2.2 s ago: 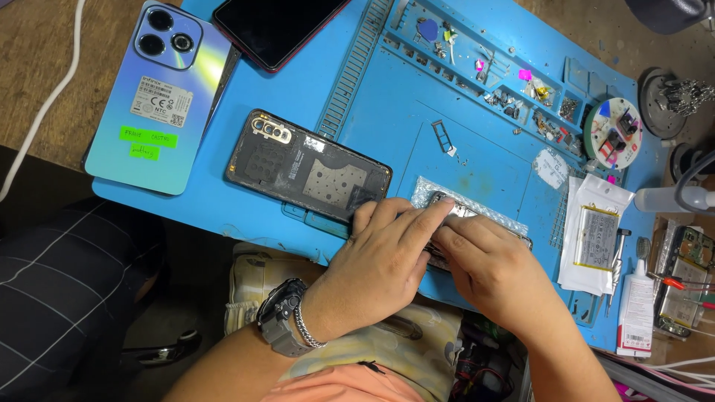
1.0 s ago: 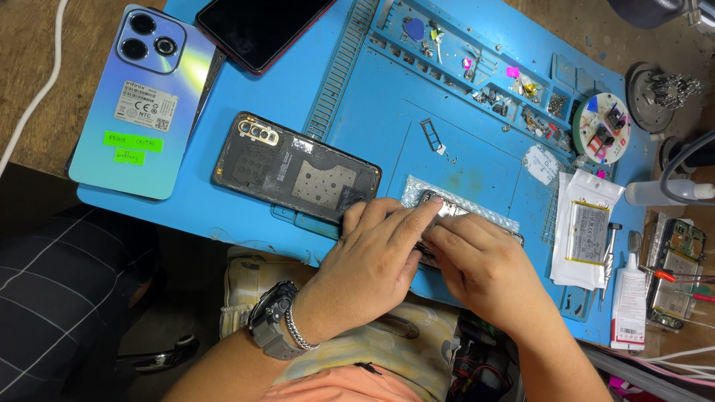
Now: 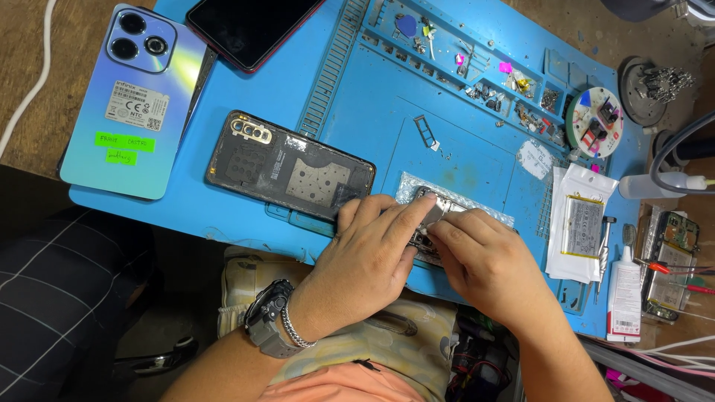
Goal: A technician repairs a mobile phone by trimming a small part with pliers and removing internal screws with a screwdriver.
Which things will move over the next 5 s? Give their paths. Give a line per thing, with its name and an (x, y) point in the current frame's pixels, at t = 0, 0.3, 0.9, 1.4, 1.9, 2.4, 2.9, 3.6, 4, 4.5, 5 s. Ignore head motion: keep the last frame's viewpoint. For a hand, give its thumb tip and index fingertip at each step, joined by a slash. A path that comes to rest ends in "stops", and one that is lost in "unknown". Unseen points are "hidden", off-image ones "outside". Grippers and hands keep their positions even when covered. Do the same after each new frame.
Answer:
left hand: (408, 249)/(431, 200) (408, 250)/(431, 200) (408, 250)/(432, 200) (408, 251)/(432, 201) (408, 251)/(432, 201) (407, 250)/(432, 201) (408, 251)/(431, 201) (408, 251)/(432, 201) (408, 250)/(432, 202) (408, 250)/(432, 201) (425, 261)/(436, 224)
right hand: (436, 240)/(430, 231) (435, 245)/(429, 236) (437, 245)/(431, 237) (437, 247)/(429, 244) (436, 243)/(432, 239) (447, 245)/(443, 237) (441, 247)/(436, 241) (440, 246)/(435, 241) (454, 246)/(450, 235) (453, 249)/(450, 240) (550, 252)/(548, 249)

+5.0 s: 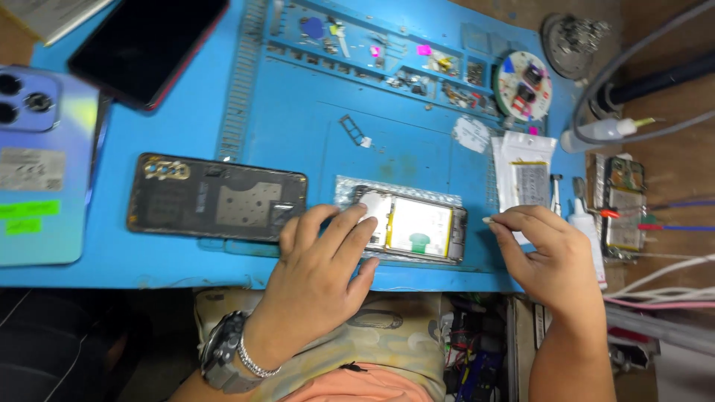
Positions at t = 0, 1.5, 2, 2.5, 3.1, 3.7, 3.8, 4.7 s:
precision screwdriver with black cap: (556, 198) (556, 198) (556, 198) (556, 198) (556, 198) (556, 198) (556, 198) (557, 182)
small grey lump: (487, 220) (447, 262) (413, 256) hidden hidden hidden hidden hidden
left hand: (374, 262)/(375, 223) (402, 291)/(383, 225) (399, 298)/(383, 222) (400, 297)/(385, 224) (395, 297)/(385, 223) (393, 300)/(379, 225) (394, 300)/(379, 224) (409, 308)/(386, 235)
right hand: (496, 226)/(494, 223) (453, 272)/(453, 262) (417, 264)/(425, 269) (419, 261)/(434, 276) (429, 265)/(440, 279) (582, 215)/(577, 206) (579, 210)/(572, 205) (546, 190)/(612, 159)

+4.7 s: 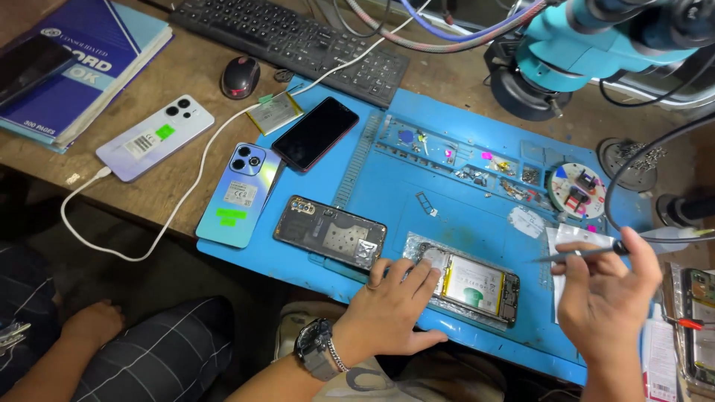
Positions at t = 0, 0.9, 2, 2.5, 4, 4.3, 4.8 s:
precision screwdriver with black cap: (581, 254) (499, 198) (485, 276) (484, 253) (478, 233) stops
left hand: (448, 342)/(436, 275) (446, 336)/(434, 275) (436, 281)/(431, 277) (438, 317)/(428, 272) (441, 321)/(435, 271) stops
right hand: (577, 262)/(623, 237) (482, 205)/(533, 173) (459, 289)/(526, 272) (470, 268)/(516, 241) (478, 242)/(497, 221) (481, 244)/(494, 225) (475, 245)/(495, 215)

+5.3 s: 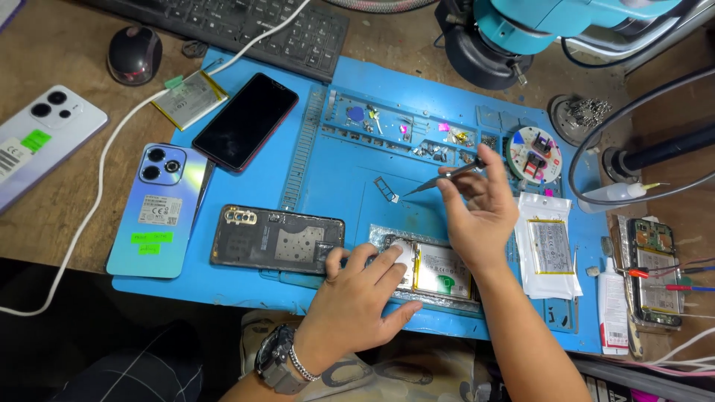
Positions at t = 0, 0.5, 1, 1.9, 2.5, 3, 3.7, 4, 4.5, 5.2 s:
precision screwdriver with black cap: (447, 176) (455, 223) (444, 245) (441, 260) (443, 256) (439, 225) (427, 223) (429, 228) (421, 236) (417, 233)
left hand: (419, 307)/(401, 271) (384, 267)/(378, 257) (385, 269)/(378, 265) (385, 269)/(380, 267) (385, 268)/(386, 260) (391, 287)/(390, 286) (392, 285)/(389, 284) stops
right hand: (441, 182)/(479, 146) (447, 234)/(497, 189) (441, 259)/(490, 215) (436, 273)/(489, 242) (437, 271)/(487, 241) (436, 236)/(470, 206) (428, 232)/(450, 201) (430, 238)/(457, 205) (422, 242)/(433, 221) (420, 236)/(424, 217)

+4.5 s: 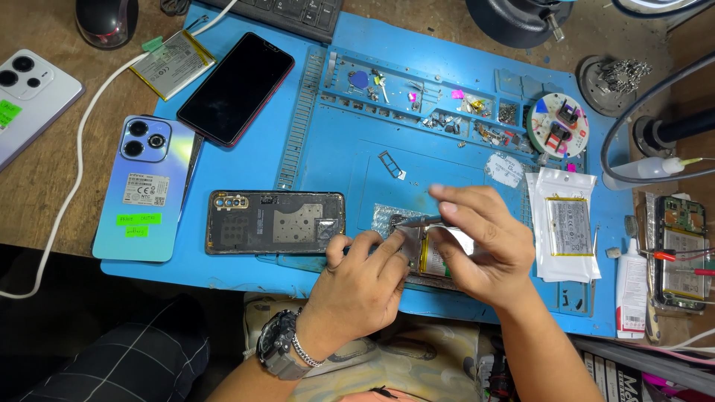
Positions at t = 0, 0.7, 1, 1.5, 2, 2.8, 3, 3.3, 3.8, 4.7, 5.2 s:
precision screwdriver with black cap: (430, 221) (426, 217) (426, 217) (450, 245) (439, 257) (428, 243) (434, 251) (430, 252) (423, 277) (417, 269) (410, 266)
left hand: (397, 272)/(397, 265) (397, 271)/(398, 266) (399, 269)/(398, 266) (387, 254)/(382, 254) (385, 257)/(382, 257) (412, 285)/(392, 223) (405, 279)/(394, 225) (400, 275)/(394, 224) stops
right hand: (431, 227)/(444, 206) (429, 221)/(435, 201) (429, 217)/(434, 199) (464, 254)/(506, 226) (453, 267)/(486, 244) (439, 249)/(458, 220) (443, 258)/(463, 226) (439, 259)/(457, 228) (417, 291)/(424, 275) (412, 281)/(423, 266) (420, 274)/(426, 259)

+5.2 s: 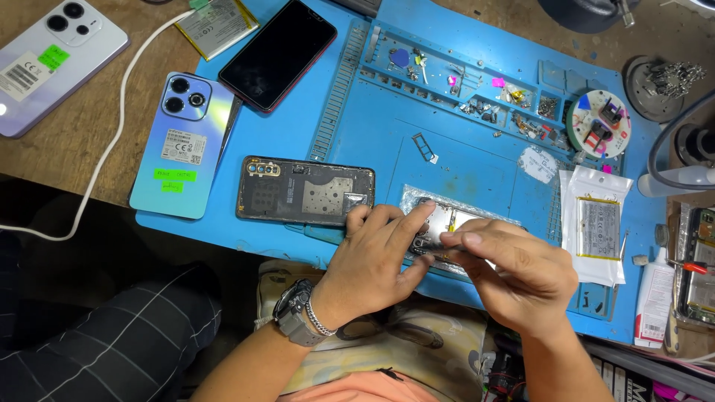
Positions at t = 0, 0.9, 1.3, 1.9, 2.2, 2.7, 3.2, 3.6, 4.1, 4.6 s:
precision screwdriver with black cap: (445, 247) (446, 251) (518, 200) (514, 168) (498, 228) (491, 238) (491, 243) (495, 250) (490, 252) (486, 256)
left hand: (427, 256)/(429, 208) (428, 256)/(430, 208) (431, 257)/(433, 214) (427, 246)/(425, 230) (427, 242)/(417, 224) (420, 239)/(415, 237) (435, 253)/(423, 233) (440, 278)/(441, 247) stops
right hand: (453, 256)/(465, 240) (448, 258)/(459, 244) (524, 207)/(569, 182) (524, 171)/(565, 144) (519, 237)/(567, 208) (507, 251)/(552, 219) (499, 256)/(544, 230) (502, 262)/(534, 237) (493, 261)/(515, 242) (483, 272)/(496, 257)

